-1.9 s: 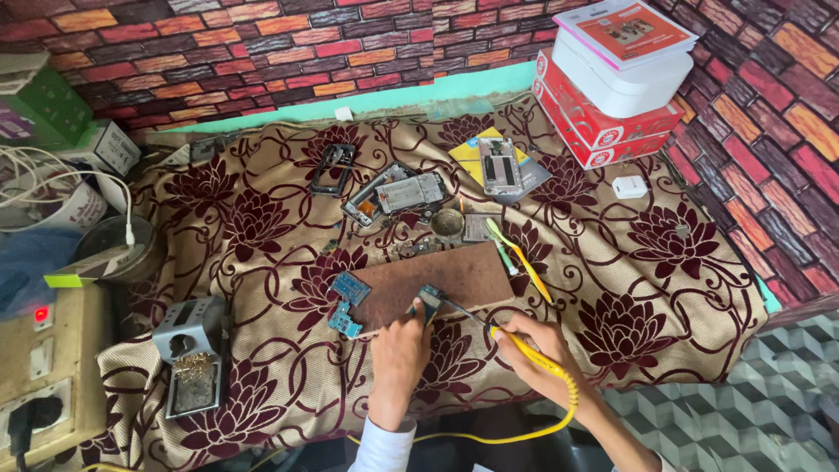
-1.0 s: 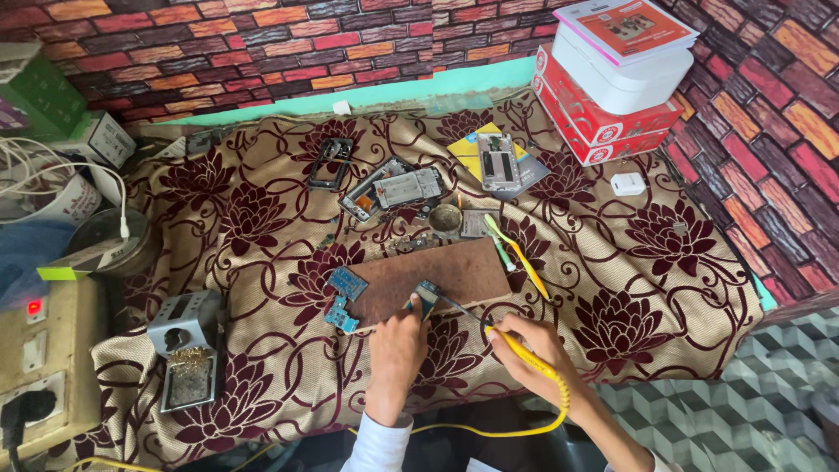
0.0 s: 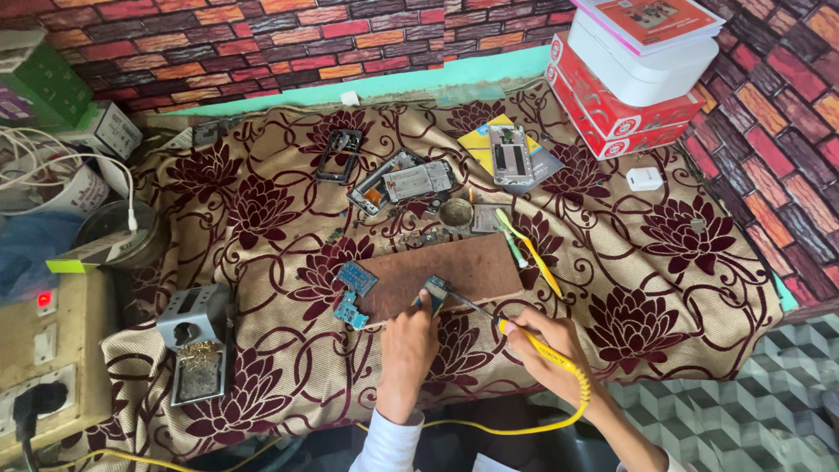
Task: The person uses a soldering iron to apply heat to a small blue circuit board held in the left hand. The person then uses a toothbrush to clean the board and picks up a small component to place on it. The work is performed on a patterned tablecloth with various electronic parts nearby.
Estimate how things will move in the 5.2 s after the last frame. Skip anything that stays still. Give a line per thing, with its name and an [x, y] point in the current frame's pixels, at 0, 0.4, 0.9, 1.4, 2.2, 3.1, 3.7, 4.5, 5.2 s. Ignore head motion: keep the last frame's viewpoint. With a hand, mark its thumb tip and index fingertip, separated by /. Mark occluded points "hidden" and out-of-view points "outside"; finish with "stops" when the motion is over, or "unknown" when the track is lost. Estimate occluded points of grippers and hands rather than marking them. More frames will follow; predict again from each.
yellow soldering iron: [515, 332] [523, 325] [511, 340] [515, 330] [506, 335] [497, 328] [504, 313] [512, 309] [516, 306]
right hand: [510, 332]/[518, 340] [518, 322]/[524, 336] [501, 345]/[511, 342] [507, 328]/[513, 336] [496, 334]/[505, 342] [488, 315]/[500, 327] [494, 307]/[504, 318] [504, 304]/[511, 319] [503, 310]/[510, 318]

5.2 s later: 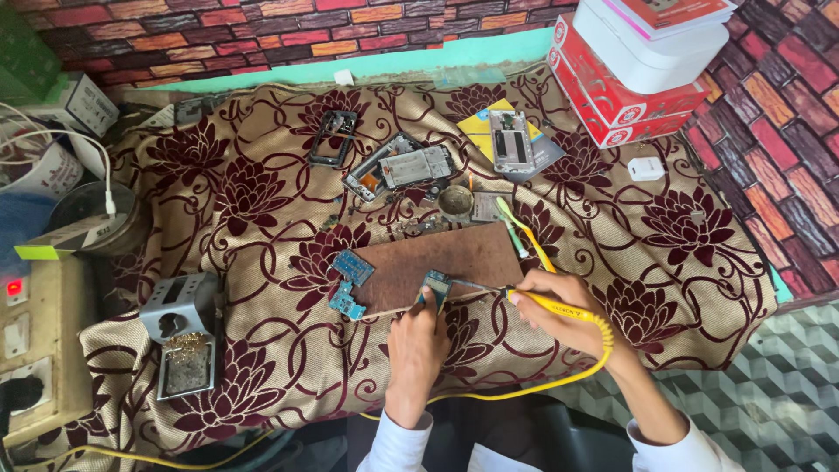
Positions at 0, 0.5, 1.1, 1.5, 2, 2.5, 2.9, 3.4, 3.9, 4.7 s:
yellow soldering iron: [527, 298] [527, 286] [528, 286] [522, 282] [483, 234] [512, 241] [538, 282] [539, 292] [536, 297] [530, 304]
blue circuit board with metal shield: [434, 288] [433, 288] [434, 287] [439, 286] [441, 284] [434, 263] [440, 254] stops
left hand: [437, 311]/[425, 286] [436, 311]/[424, 286] [435, 311]/[425, 286] [435, 310]/[431, 283] [434, 308]/[433, 280] [423, 261]/[418, 238] [422, 246]/[419, 221] [436, 241]/[435, 222] [435, 241]/[432, 226] [436, 239]/[427, 222]
right hand: [514, 301]/[520, 309] [518, 277]/[522, 295] [519, 286]/[523, 296] [510, 282]/[525, 293] [470, 242]/[485, 237] [499, 244]/[512, 253] [530, 281]/[533, 292] [533, 292]/[534, 300] [535, 297]/[533, 303] [520, 304]/[523, 311]

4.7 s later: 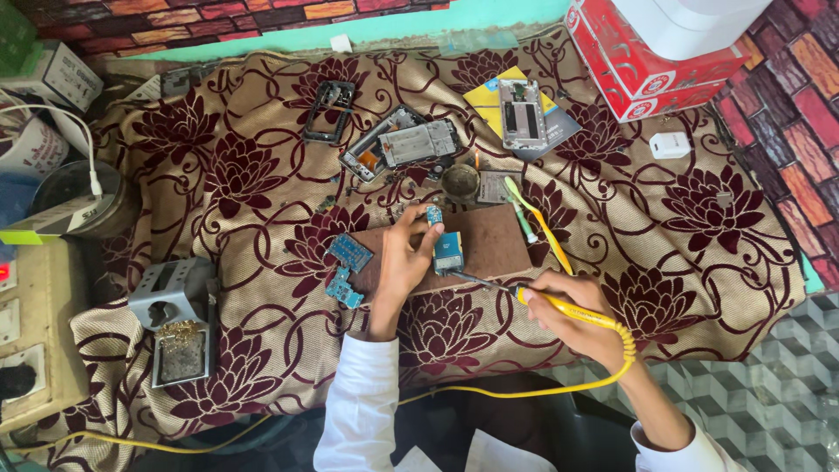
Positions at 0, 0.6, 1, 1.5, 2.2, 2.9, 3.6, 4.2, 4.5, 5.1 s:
yellow soldering iron: [537, 299] [539, 296] [535, 301] [541, 296] [559, 200] [509, 193] [510, 185] [524, 205] [508, 207] [512, 205]
right hand: [527, 299]/[529, 306] [531, 290]/[531, 305] [524, 303]/[527, 308] [533, 295]/[533, 298] [555, 194]/[549, 202] [501, 187]/[508, 196] [504, 181]/[508, 191] [520, 199]/[517, 205] [501, 203]/[500, 208] [506, 200]/[510, 207]

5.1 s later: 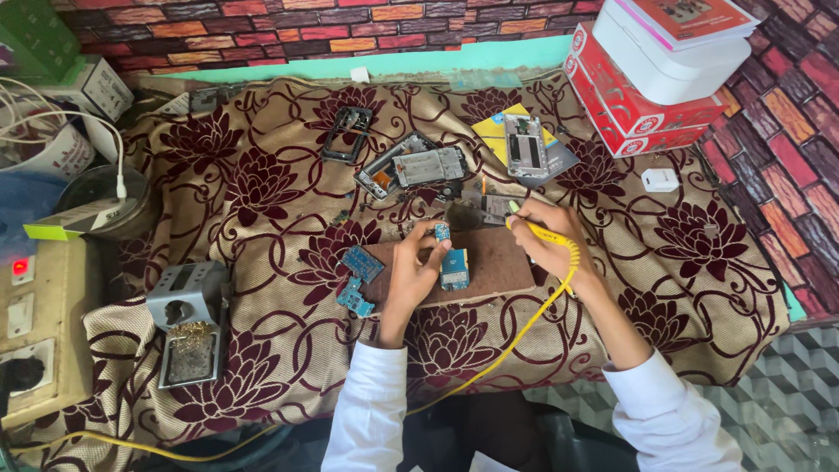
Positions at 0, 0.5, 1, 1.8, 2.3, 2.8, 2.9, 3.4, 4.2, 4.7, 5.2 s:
yellow soldering iron: [520, 227] [558, 275] [542, 322] [537, 333] [539, 336] [545, 335] [545, 335] [544, 333] [533, 342] stops
right hand: [516, 221]/[519, 229] [555, 268]/[551, 278] [537, 318]/[538, 326] [532, 335]/[530, 332] [535, 336]/[533, 332] [543, 332]/[539, 336] [543, 331]/[539, 336] [542, 330]/[538, 334] [529, 341]/[529, 333] stops

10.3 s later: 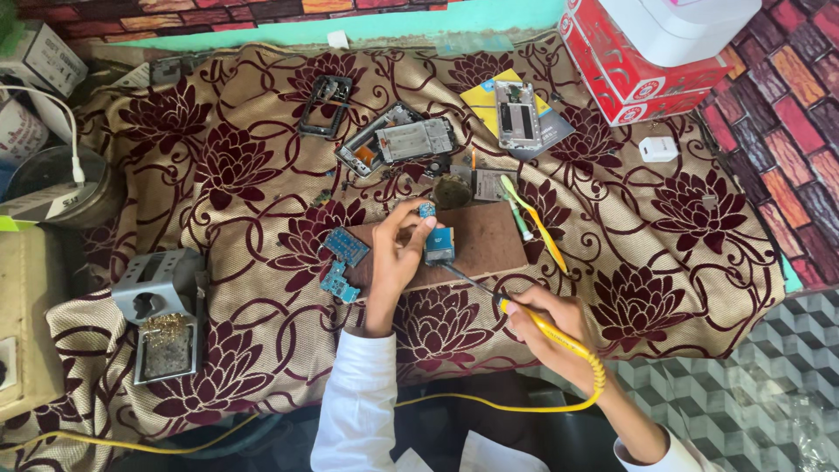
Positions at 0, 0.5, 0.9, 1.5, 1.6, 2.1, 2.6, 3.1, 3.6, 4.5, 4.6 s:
right hand: [512, 313]/[513, 316] [507, 313]/[509, 316] [501, 319]/[506, 314] [504, 316]/[508, 320] [502, 321]/[508, 320] [497, 331]/[501, 319] [497, 323]/[506, 323] [500, 321]/[506, 319] [502, 317]/[509, 319] [497, 328]/[507, 320] [498, 325]/[508, 322]

